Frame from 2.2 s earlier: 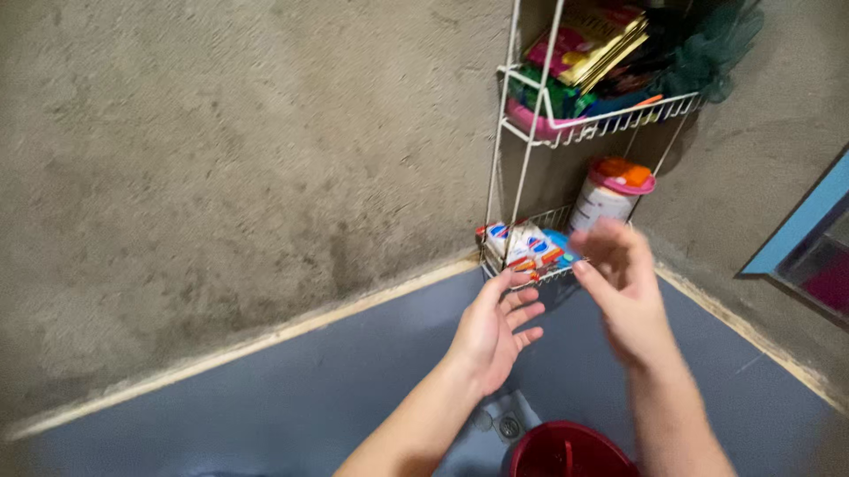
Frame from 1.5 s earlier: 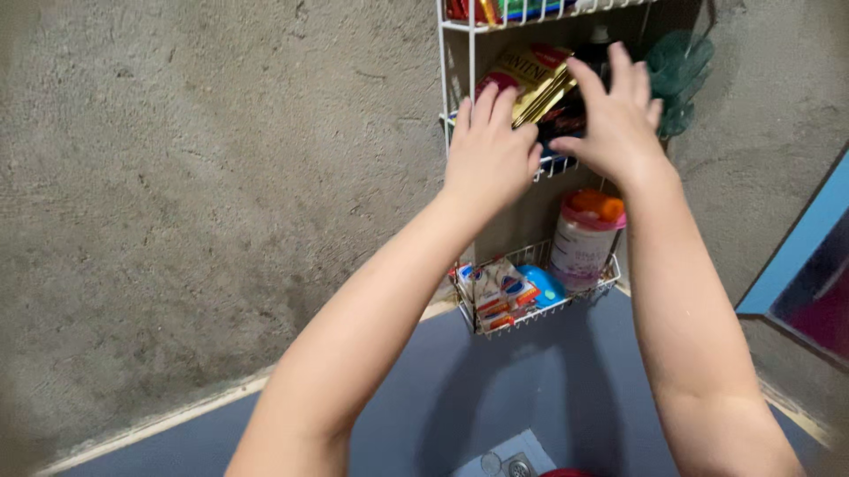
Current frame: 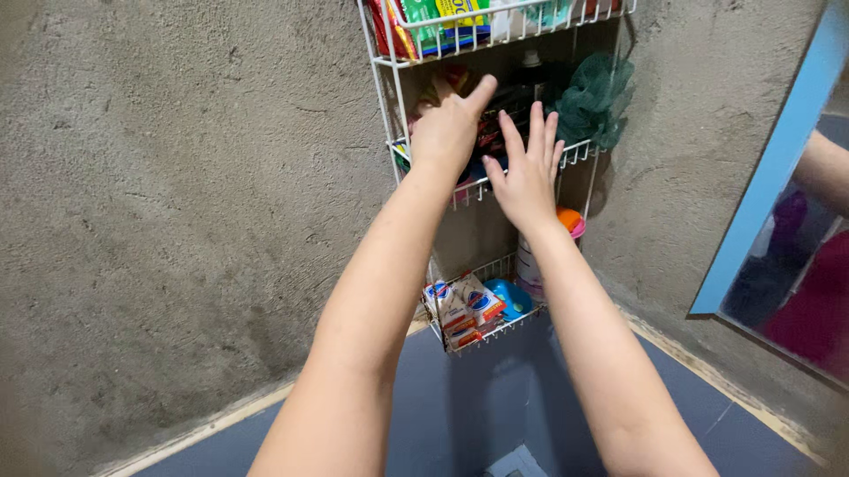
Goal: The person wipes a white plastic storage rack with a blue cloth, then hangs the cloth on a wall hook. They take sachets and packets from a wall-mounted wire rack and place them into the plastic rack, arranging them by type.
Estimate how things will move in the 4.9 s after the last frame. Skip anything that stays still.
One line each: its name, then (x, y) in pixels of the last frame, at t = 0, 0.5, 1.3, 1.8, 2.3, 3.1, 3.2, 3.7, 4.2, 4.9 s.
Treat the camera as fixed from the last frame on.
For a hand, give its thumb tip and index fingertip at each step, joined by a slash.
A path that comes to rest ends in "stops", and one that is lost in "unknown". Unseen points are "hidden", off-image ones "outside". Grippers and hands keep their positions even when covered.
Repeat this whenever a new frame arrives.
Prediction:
gold and pink Pantene sachets: (444, 90) (493, 134) outside outside outside outside outside outside outside hidden
left hand: (465, 113)/(487, 79) (536, 173)/(567, 147) outside outside outside outside outside outside outside outside
right hand: (488, 163)/(505, 115) (511, 177)/(565, 133) outside outside outside outside outside outside outside (404, 316)/(409, 309)

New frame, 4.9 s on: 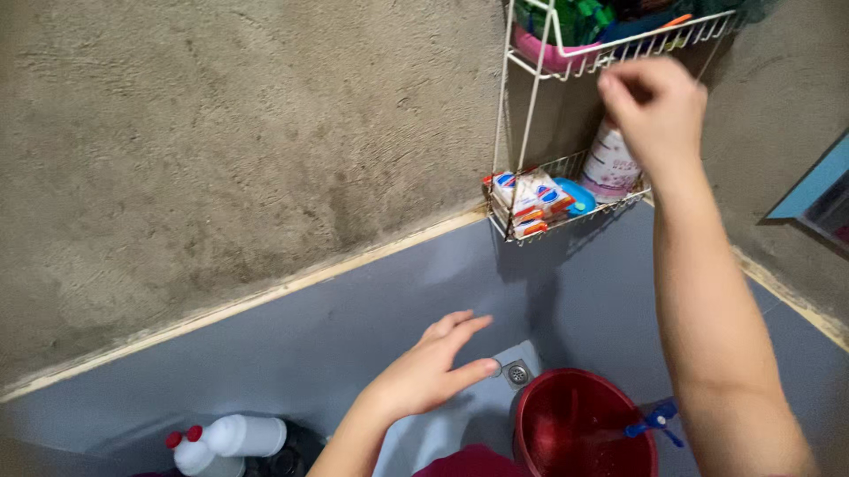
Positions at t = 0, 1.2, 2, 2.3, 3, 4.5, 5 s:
pink dish of green sachets: (557, 29) (596, 29) (600, 6) (630, 2) (644, 40) outside outside
left hand: (490, 370)/(485, 321) (533, 325)/(525, 282) (536, 313)/(527, 268) (559, 285)/(548, 231) (574, 66)/(544, 67) outside outside
right hand: (604, 87)/(608, 78) (609, 52)/(625, 41) (627, 31)/(642, 19) (657, 34)/(673, 20) (639, 94)/(654, 88) outside outside

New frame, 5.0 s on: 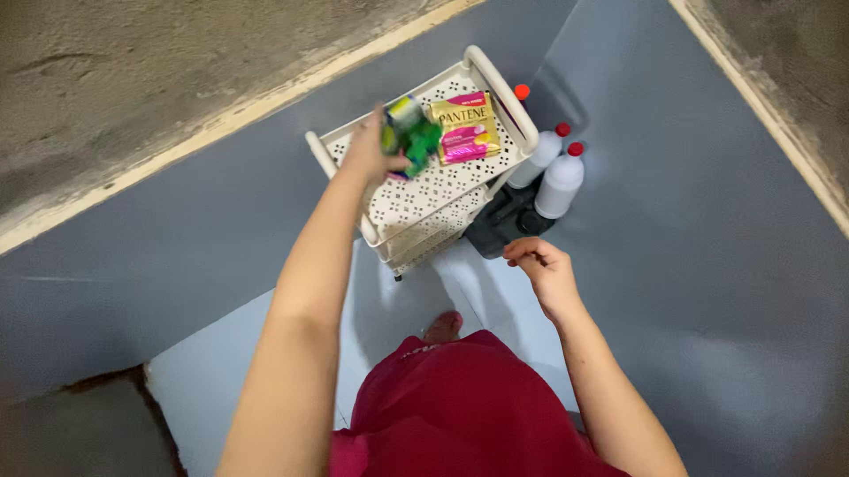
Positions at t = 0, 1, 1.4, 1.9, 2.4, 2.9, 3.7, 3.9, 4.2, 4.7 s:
pink dish of green sachets: (410, 136) hidden hidden hidden hidden hidden hidden (435, 137) stops
black Keratin sachets: hidden hidden hidden hidden hidden hidden hidden outside outside (478, 247)
left hand: (403, 169)/(378, 104) outside outside unknown
right hand: (518, 258)/(513, 256) outside outside unknown

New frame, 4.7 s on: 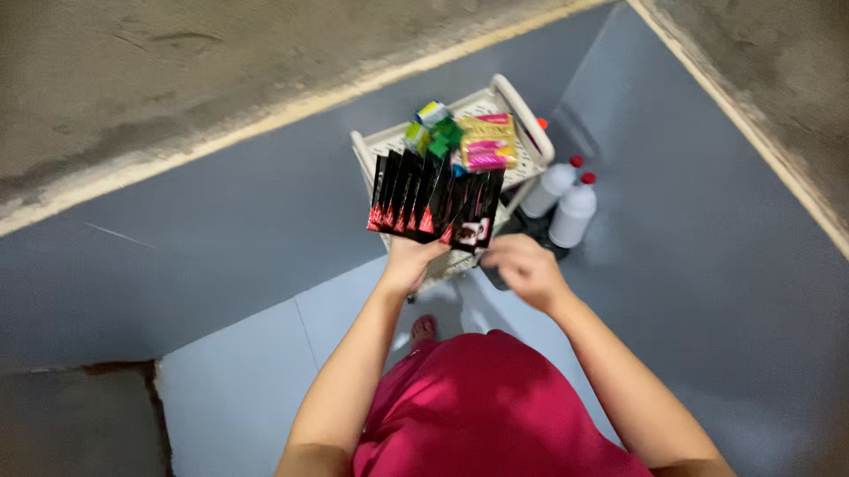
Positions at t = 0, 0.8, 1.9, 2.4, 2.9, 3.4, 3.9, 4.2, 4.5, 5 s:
gold and pink Pantene sachets: (487, 142) (487, 142) (474, 129) (471, 137) (483, 122) (462, 129) (405, 155) (403, 173) stops
black Keratin sachets: (435, 199) (419, 157) (395, 112) (382, 99) (372, 91) (371, 65) (358, 47) (349, 34) stops
blue oval soap dish: hidden (408, 211) hidden (411, 177) (412, 175) (418, 171) hidden hidden hidden hidden
left hand: (453, 246)/(440, 205) (416, 204)/(426, 154) (423, 212)/(410, 143) (401, 174)/(401, 146) (389, 165)/(394, 134) (407, 147)/(397, 123) (406, 176)/(381, 155) (400, 188)/(387, 167) stops
right hand: (497, 260)/(486, 250) (451, 175)/(431, 185) (468, 143)/(508, 114) (470, 144)/(492, 124) (486, 127)/(515, 110) (473, 129)/(484, 106) (411, 159)/(417, 127) (440, 142)/(432, 128) (461, 132)/(460, 126) (455, 151)/(451, 137)

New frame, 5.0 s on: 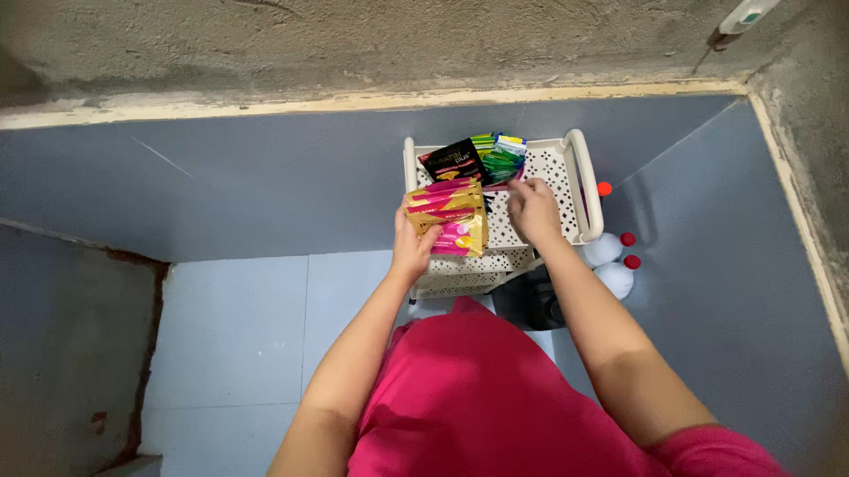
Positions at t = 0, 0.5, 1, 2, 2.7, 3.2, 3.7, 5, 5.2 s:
gold and pink Pantene sachets: (447, 219) (448, 217) (451, 221) (543, 222) (566, 204) (579, 201) stops
pink dish of green sachets: (500, 159) (527, 156) (535, 158) stops
black Keratin sachets: (452, 166) (452, 166) (452, 166) (452, 166) (462, 185) (454, 196) (438, 210) (455, 179) (449, 186)
blue oval soap dish: hidden hidden (448, 184) hidden (448, 187) (441, 189) (433, 195) (435, 189) (432, 187)
left hand: (439, 227)/(431, 204) (439, 230)/(432, 204) (441, 235)/(438, 212) (453, 202)/(450, 196) (437, 241)/(435, 188) (440, 250)/(469, 192) (453, 237)/(450, 185) (441, 237)/(450, 224) (440, 237)/(447, 225)
right hand: (512, 200)/(513, 185) (533, 185)/(544, 181) (552, 190)/(568, 168) (564, 228)/(611, 180) (569, 218)/(601, 176) (494, 171)/(515, 136) (485, 249)/(482, 189) (486, 190)/(507, 161) (468, 214)/(484, 168)

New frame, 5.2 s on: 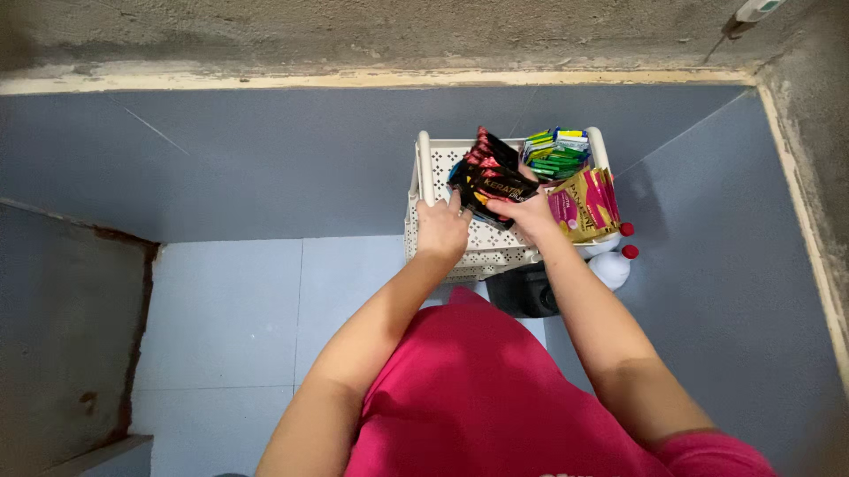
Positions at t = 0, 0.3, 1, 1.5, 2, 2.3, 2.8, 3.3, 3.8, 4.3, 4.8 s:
black Keratin sachets: (492, 179) (485, 176) (527, 159) (574, 224) (564, 214) (562, 212) (567, 202) (586, 199) (569, 201) (570, 209) (567, 216)
blue oval soap dish: (458, 176) (460, 189) (497, 196) stops
left hand: (458, 227)/(465, 215) (464, 229)/(460, 223) (498, 205)/(498, 138) (553, 207)/(573, 180) (533, 204)/(542, 168) (532, 226)/(538, 162) (547, 211)/(525, 161) (560, 226)/(549, 172) (544, 226)/(531, 176) (555, 253)/(537, 176) (541, 257)/(536, 187)
right hand: (489, 206)/(508, 160) (479, 211)/(494, 162) (514, 199)/(534, 162) (549, 242)/(603, 229) (540, 244)/(585, 223) (542, 242)/(587, 225) (537, 238)/(586, 219) (565, 240)/(620, 216) (617, 210)/(658, 189) (581, 165)/(575, 159) (558, 176)/(558, 173)

